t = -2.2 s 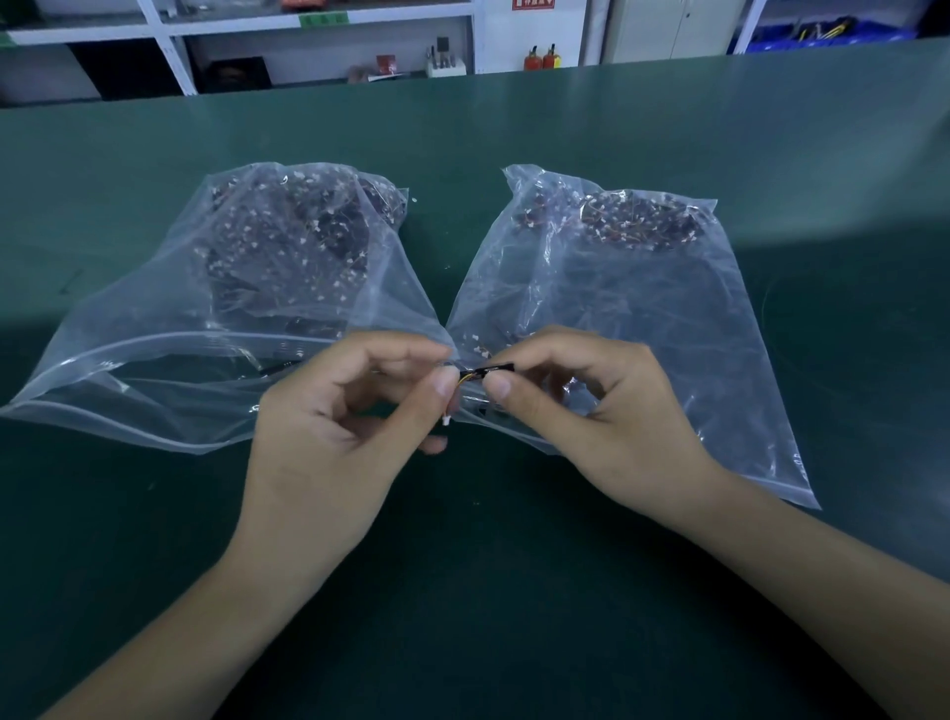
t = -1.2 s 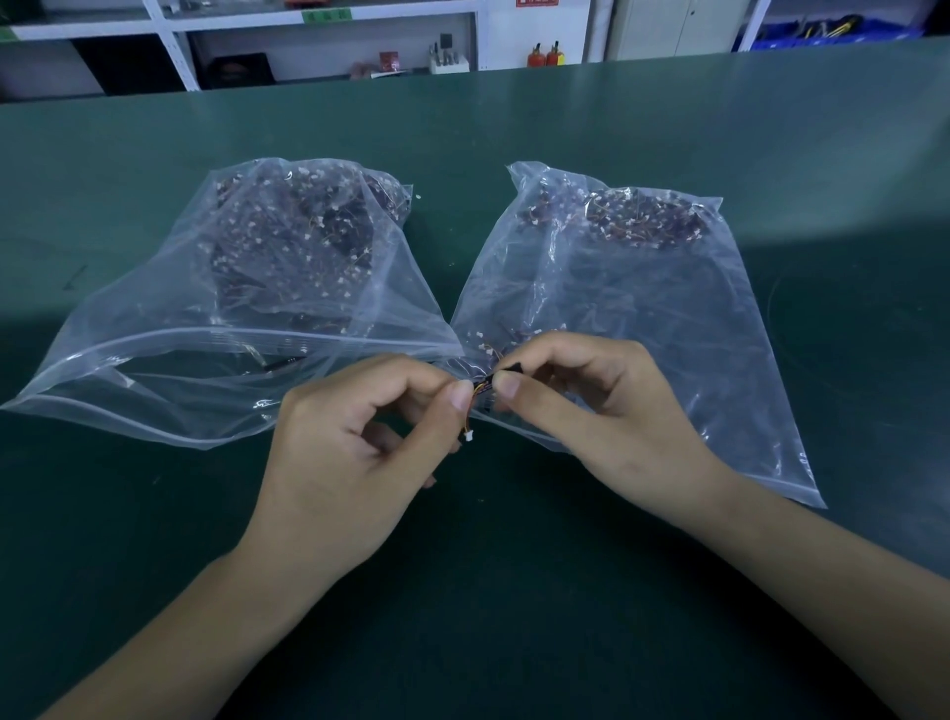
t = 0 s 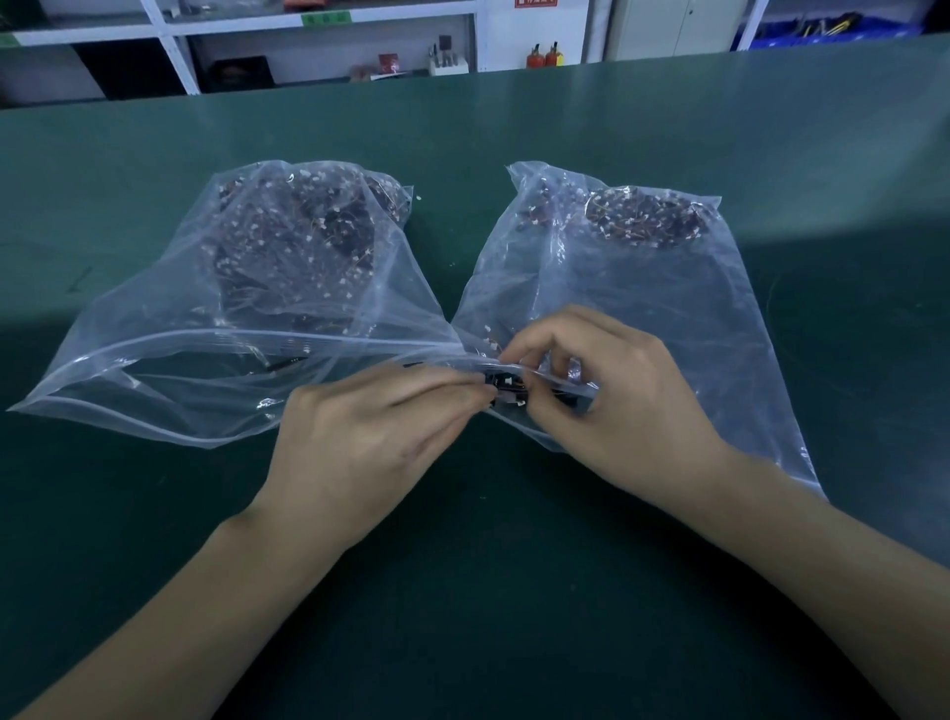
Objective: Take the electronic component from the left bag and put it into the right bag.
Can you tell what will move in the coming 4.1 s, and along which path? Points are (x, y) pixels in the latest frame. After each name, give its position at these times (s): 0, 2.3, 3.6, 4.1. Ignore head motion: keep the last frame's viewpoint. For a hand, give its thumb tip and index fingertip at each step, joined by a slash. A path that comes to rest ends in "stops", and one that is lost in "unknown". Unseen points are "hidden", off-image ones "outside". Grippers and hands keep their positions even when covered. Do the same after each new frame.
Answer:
left hand: (466, 388)/(478, 388) (309, 343)/(270, 353) (448, 385)/(450, 370) (452, 389)/(441, 345)
right hand: (537, 384)/(513, 365) (531, 413)/(507, 361) (501, 376)/(501, 401) (495, 388)/(493, 397)

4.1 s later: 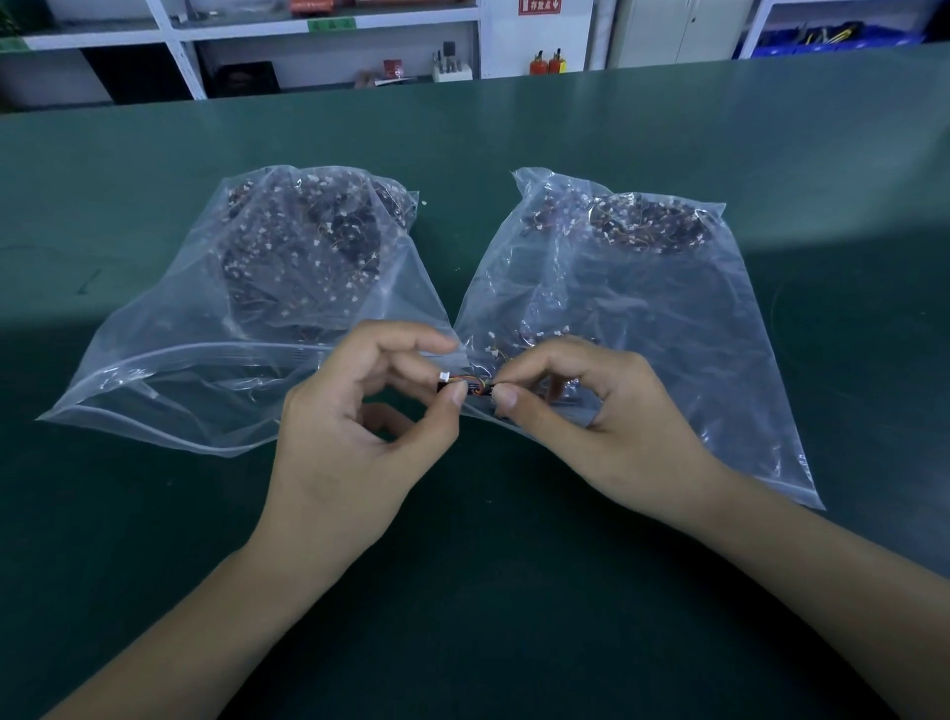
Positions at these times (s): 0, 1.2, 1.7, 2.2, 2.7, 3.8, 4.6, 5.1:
small black wired component: (472, 384) (477, 401) (478, 395) (493, 396) (512, 398) hidden hidden hidden
left hand: (460, 393)/(449, 350) (467, 413)/(450, 386) (462, 402)/(453, 376) (460, 392)/(466, 373) (483, 414)/(498, 397) (306, 361)/(294, 375) (320, 324)/(295, 351) (380, 343)/(387, 328)
right hand: (502, 392)/(499, 401) (505, 408)/(507, 414) (506, 400)/(507, 407) (545, 387)/(531, 369) (542, 388)/(532, 376) (538, 395)/(527, 383) (535, 400)/(526, 388) (514, 410)/(509, 377)

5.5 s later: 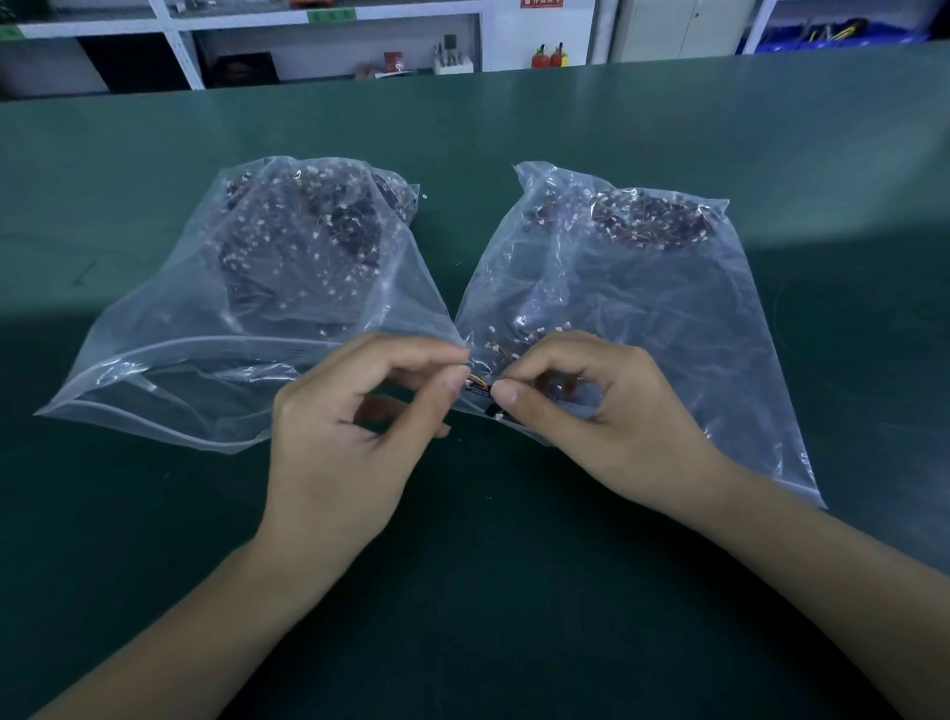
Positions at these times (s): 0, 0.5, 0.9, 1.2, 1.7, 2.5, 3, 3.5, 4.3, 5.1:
small black wired component: (478, 383) (477, 385) (484, 394) (485, 394) (485, 394) (478, 385) (493, 403) (516, 404) hidden hidden
left hand: (452, 373)/(457, 353) (460, 391)/(468, 363) (469, 403)/(474, 379) (469, 400)/(478, 383) (470, 400)/(479, 377) (459, 391)/(464, 375) (462, 394)/(471, 393) (473, 403)/(491, 407) (323, 329)/(305, 370) unknown
right hand: (502, 390)/(505, 404) (505, 391)/(506, 400) (510, 395)/(508, 401) (508, 394)/(509, 399) (509, 394)/(510, 401) (502, 398)/(501, 387) (550, 385)/(519, 353) (547, 385)/(518, 355) (541, 392)/(518, 364) (541, 398)/(514, 370)

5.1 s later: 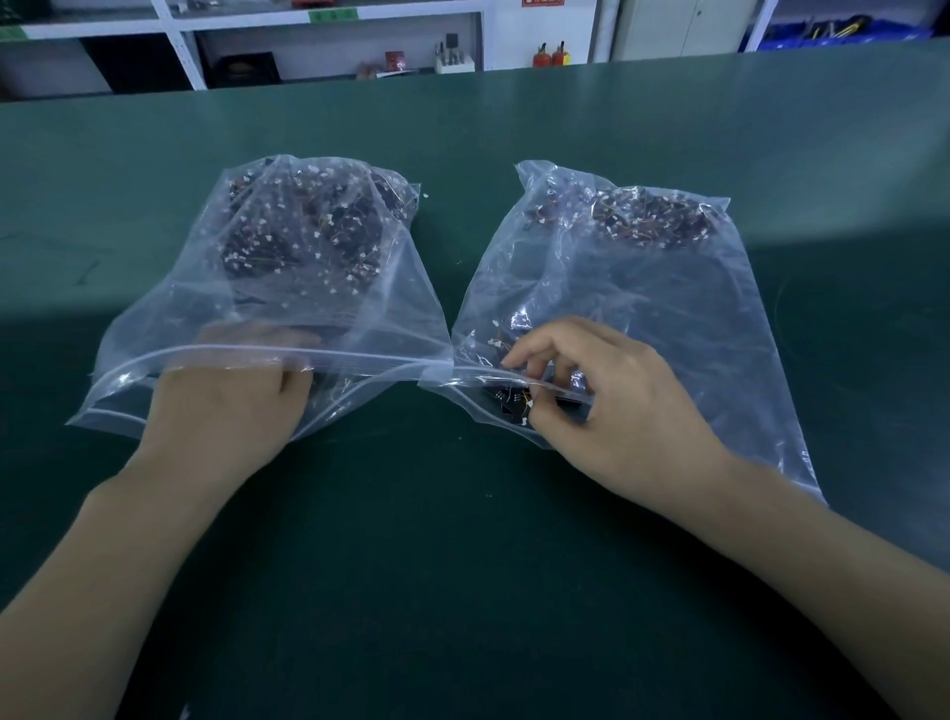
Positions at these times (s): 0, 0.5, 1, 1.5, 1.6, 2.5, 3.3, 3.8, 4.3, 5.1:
small black wired component: hidden hidden hidden hidden hidden (491, 377) (485, 384) (483, 395) stops
right hand: (541, 396)/(515, 368) (541, 398)/(514, 370) (542, 398)/(513, 363) (532, 343)/(508, 379) (535, 333)/(506, 389) (513, 380)/(492, 369) (507, 381)/(505, 396) (506, 397)/(505, 410) (507, 401)/(506, 413) (552, 394)/(526, 367)

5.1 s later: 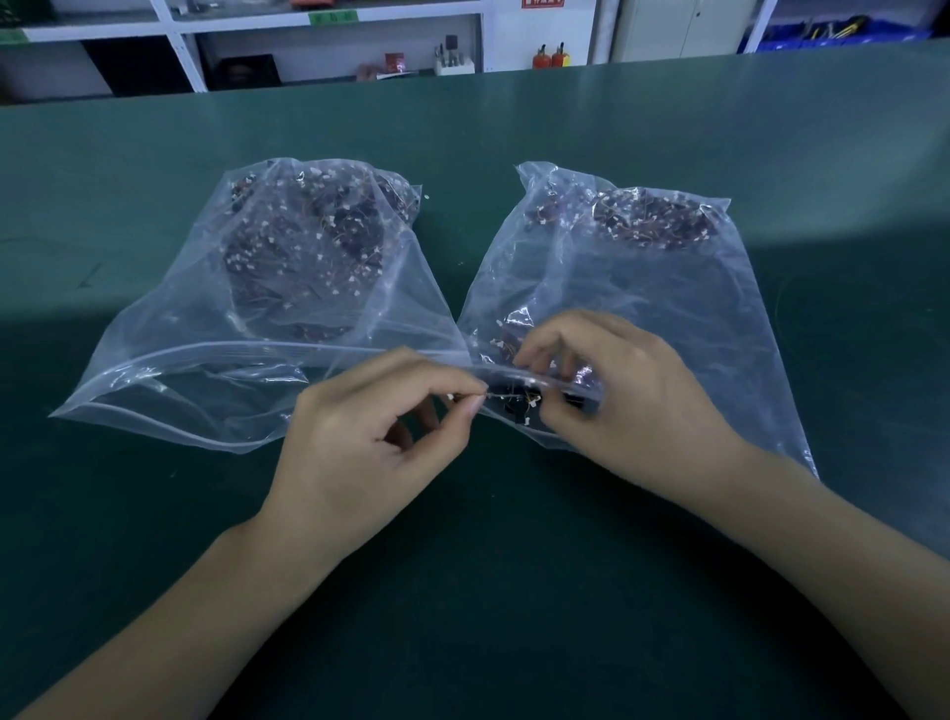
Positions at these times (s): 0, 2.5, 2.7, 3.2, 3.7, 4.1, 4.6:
small black wired component: hidden hidden hidden hidden (377, 334) (388, 340) (509, 405)
left hand: (462, 392)/(468, 389) (329, 341)/(295, 365) (351, 339)/(349, 343) (390, 351)/(380, 343) (355, 322)/(353, 327) (365, 328)/(372, 337) (477, 390)/(480, 386)
right hand: (554, 395)/(528, 368) (537, 408)/(520, 383) (529, 412)/(518, 386) (519, 421)/(515, 386) (520, 418)/(516, 385) (516, 424)/(514, 386) (549, 333)/(499, 342)

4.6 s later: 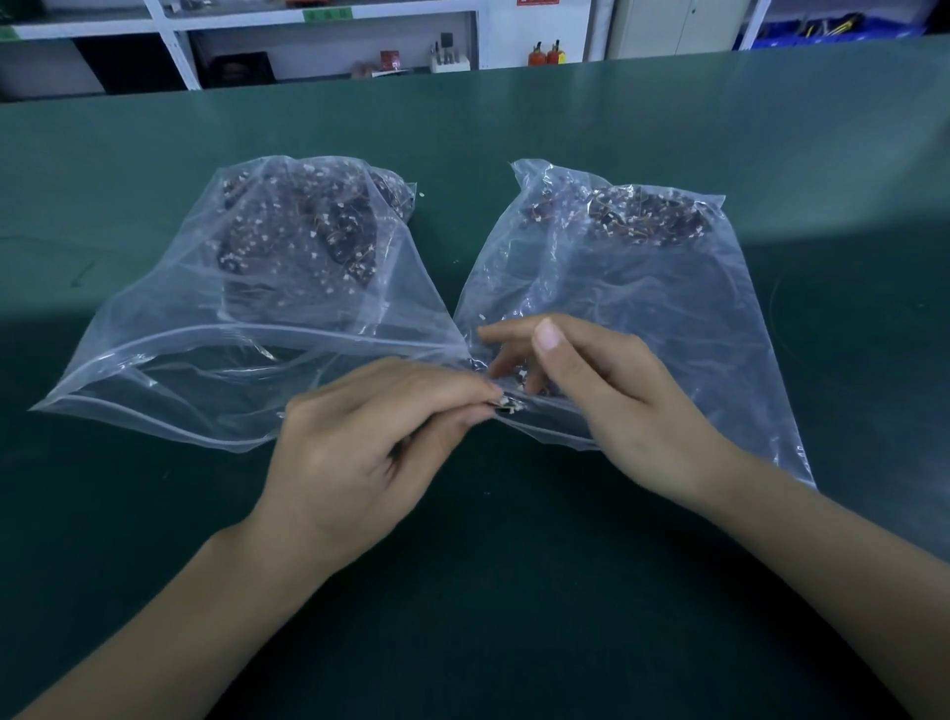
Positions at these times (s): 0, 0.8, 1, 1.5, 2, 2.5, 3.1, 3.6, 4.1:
small black wired component: (503, 402) (491, 392) (488, 388) (446, 396) (463, 418) (489, 456) (469, 368) (490, 389) (483, 387)
left hand: (471, 387)/(474, 384) (466, 389)/(480, 388) (471, 386)/(478, 395) (440, 356)/(446, 375) (457, 370)/(456, 398) (487, 406)/(495, 434) (451, 362)/(458, 391) (471, 418)/(483, 398) (457, 385)/(455, 371)
right hand: (543, 329)/(494, 339) (497, 404)/(494, 405) (489, 414)/(485, 390) (489, 414)/(495, 371) (492, 426)/(533, 416) (506, 419)/(530, 408) (487, 433)/(495, 429) (499, 386)/(507, 419) (506, 377)/(504, 399)

